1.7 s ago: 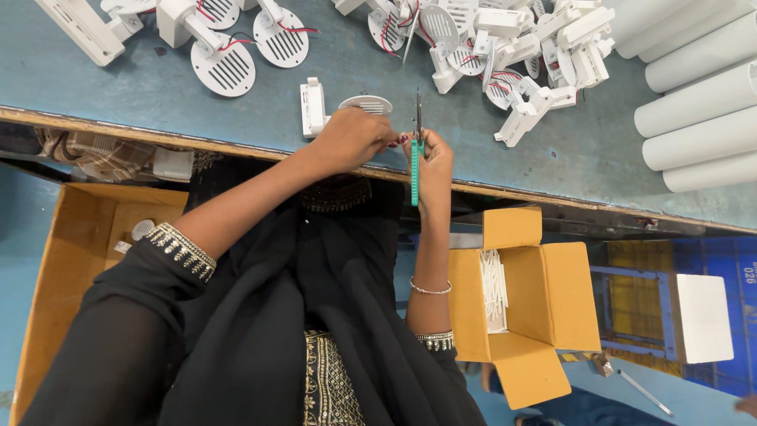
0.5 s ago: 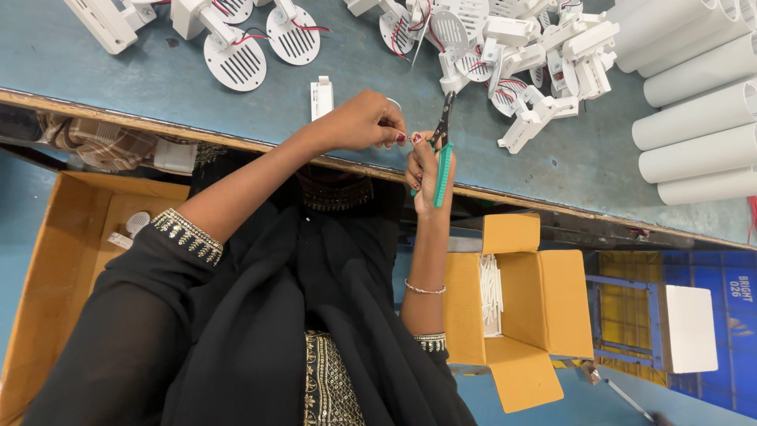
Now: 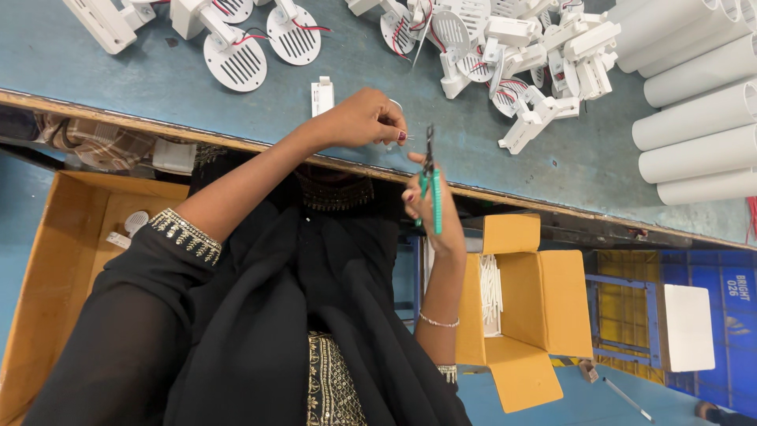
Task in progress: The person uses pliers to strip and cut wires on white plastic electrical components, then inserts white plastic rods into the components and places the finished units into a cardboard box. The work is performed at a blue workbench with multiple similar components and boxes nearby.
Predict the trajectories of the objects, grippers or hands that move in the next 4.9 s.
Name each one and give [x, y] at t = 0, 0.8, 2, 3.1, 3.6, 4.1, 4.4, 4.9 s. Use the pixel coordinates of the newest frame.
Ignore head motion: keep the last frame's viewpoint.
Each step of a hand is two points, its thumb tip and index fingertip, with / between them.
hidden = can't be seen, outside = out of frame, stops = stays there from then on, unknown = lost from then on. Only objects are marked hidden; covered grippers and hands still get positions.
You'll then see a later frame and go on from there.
green-handled pliers: [431, 178] [414, 185] [420, 183] [433, 169] [441, 166] [417, 177] stops
right hand: [405, 189]/[412, 155] [388, 194]/[396, 155] [406, 182]/[399, 155] [406, 158]/[418, 132] [413, 160]/[425, 133] [399, 201]/[410, 149] [398, 207]/[408, 149] [405, 185]/[405, 150]

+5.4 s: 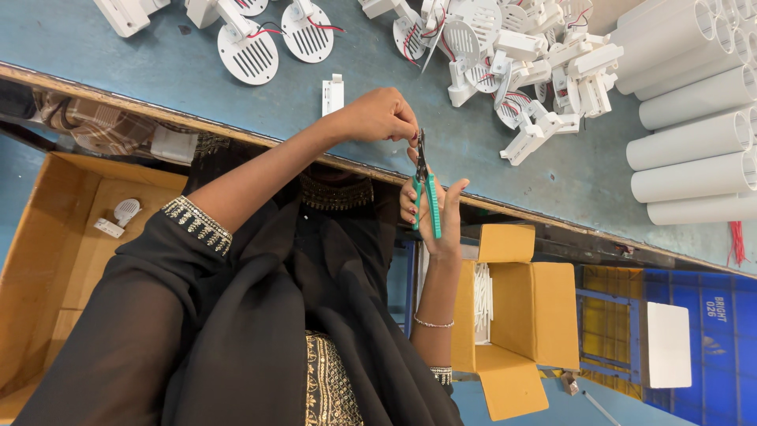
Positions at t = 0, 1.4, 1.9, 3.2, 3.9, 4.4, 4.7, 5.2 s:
green-handled pliers: [426, 180] [459, 147] [473, 155] stops
white fixture with slotted disc: [337, 99] [341, 103] [364, 126] [327, 108] [334, 111] stops
white plastic rod: hidden hidden hidden [470, 180] [440, 138] [462, 120] [453, 116] [447, 112]
left hand: [410, 135]/[411, 142] [409, 142]/[416, 139] [379, 163]/[387, 158] [393, 151]/[394, 142] [399, 144]/[401, 141] [403, 139]/[399, 144] stops
right hand: [472, 180]/[412, 152] [451, 155]/[479, 138] [522, 291]/[520, 289] [467, 183]/[464, 177] [430, 139]/[430, 132] [445, 120]/[449, 117] [440, 116]/[442, 114] [431, 114]/[437, 116]

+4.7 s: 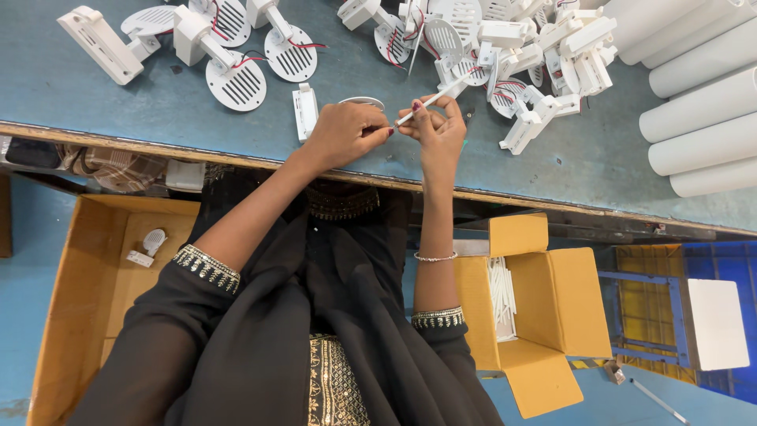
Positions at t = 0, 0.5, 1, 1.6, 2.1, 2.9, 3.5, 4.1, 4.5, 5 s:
white fixture with slotted disc: [311, 115] [311, 115] [307, 110] [336, 125] [326, 116] [338, 117] stops
white plastic rod: [431, 101] [424, 97] [426, 116] [418, 127] [413, 132] [395, 111] [386, 117] [380, 118] [377, 116] [373, 114]
left hand: [387, 133]/[380, 134] [388, 133]/[383, 134] [375, 130]/[388, 119] [372, 112]/[387, 90] [362, 126]/[392, 103] [330, 68]/[342, 50] [351, 84]/[363, 65] stops
right hand: [418, 102]/[420, 100] [408, 101]/[415, 103] [408, 120]/[407, 114] [404, 129]/[399, 128] [396, 127]/[393, 126] [358, 109]/[357, 118] [370, 114]/[364, 113] [370, 110]/[362, 118] [370, 112]/[364, 118] [361, 113]/[358, 119]

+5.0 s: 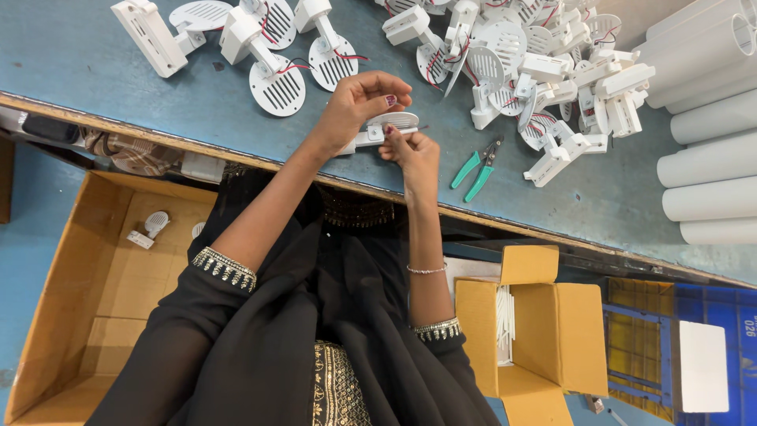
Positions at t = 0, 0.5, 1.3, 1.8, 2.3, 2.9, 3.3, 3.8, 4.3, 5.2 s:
white fixture with slotted disc: [374, 133] [366, 119] [242, 227] [118, 284] [120, 291] hidden hidden hidden [151, 303] [151, 303]
white plastic rod: hidden hidden hidden hidden hidden hidden hidden [550, 272] [466, 181] [353, 140]
white fixture with slotted disc: [261, 63] [261, 63] [261, 63] [261, 63] [261, 63] [261, 63] [261, 63] [261, 63] [288, 66] [323, 103]
left hand: [391, 101]/[404, 91] [409, 145]/[410, 136] [273, 190]/[268, 161] [112, 273]/[112, 270] [149, 285]/[137, 287] [244, 203]/[253, 198] [327, 212]/[333, 211] [322, 143]/[326, 140] [305, 64]/[314, 50] [354, 98]/[357, 90]
right hand: [393, 129]/[388, 134] [430, 130]/[426, 136] [356, 177]/[362, 183] [425, 173]/[423, 181] [490, 202]/[489, 211] [542, 303]/[542, 306] [516, 310]/[519, 312] [565, 271]/[563, 264] [473, 176]/[470, 174] [375, 137]/[371, 129]

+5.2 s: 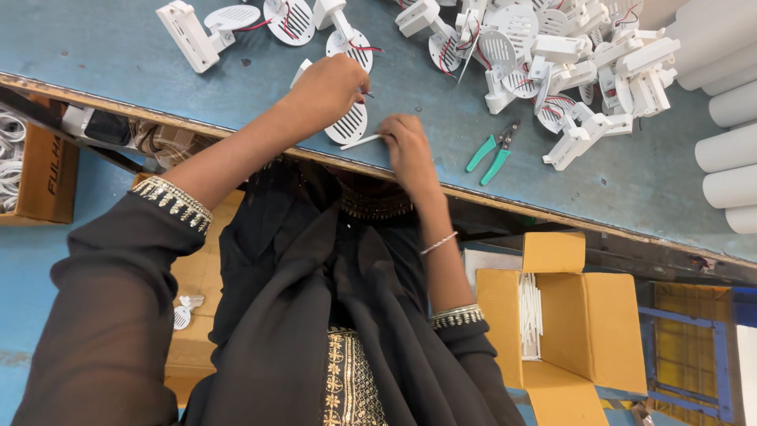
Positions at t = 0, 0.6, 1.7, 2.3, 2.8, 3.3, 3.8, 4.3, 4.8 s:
white plastic rod: [364, 141] [420, 116] [391, 98] [392, 81] [380, 69] [383, 75] [378, 101] [368, 73] [358, 48]
white fixture with slotted disc: [334, 106] [330, 108] [327, 113] [333, 116] [338, 112] [341, 113] [333, 97] [324, 87] [326, 86]
left hand: [363, 99]/[365, 91] [365, 106]/[366, 100] [333, 121]/[350, 92] [343, 112]/[344, 104] [347, 105]/[347, 97] [343, 114]/[345, 92] [326, 105]/[326, 77] [326, 94]/[315, 67] [327, 98]/[315, 72]
right hand: [387, 137]/[382, 129] [411, 113]/[406, 110] [373, 100]/[374, 97] [373, 94]/[373, 91] [360, 84]/[370, 90] [360, 92]/[358, 96] [350, 97]/[347, 96] [342, 79]/[337, 72] [333, 73]/[336, 81]

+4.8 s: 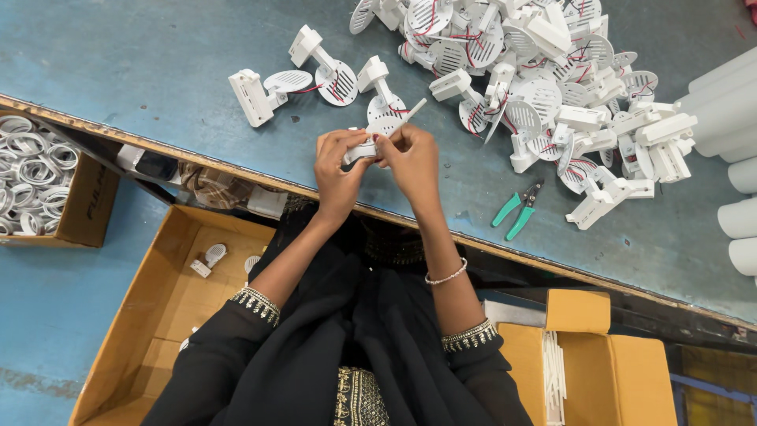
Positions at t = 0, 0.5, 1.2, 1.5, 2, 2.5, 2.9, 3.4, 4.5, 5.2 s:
white plastic rod: [405, 118] [407, 134] [395, 134] [392, 131] [388, 132] [386, 134] [383, 134] [394, 141] [397, 146] [400, 147]
right hand: [380, 137]/[382, 143] [381, 137]/[380, 138] [380, 134]/[378, 134] [381, 133]/[378, 123] [376, 136]/[376, 132] [375, 135]/[375, 136] [377, 134]/[376, 138] [378, 139]/[381, 146] [390, 147]/[385, 144] [394, 151]/[393, 146]

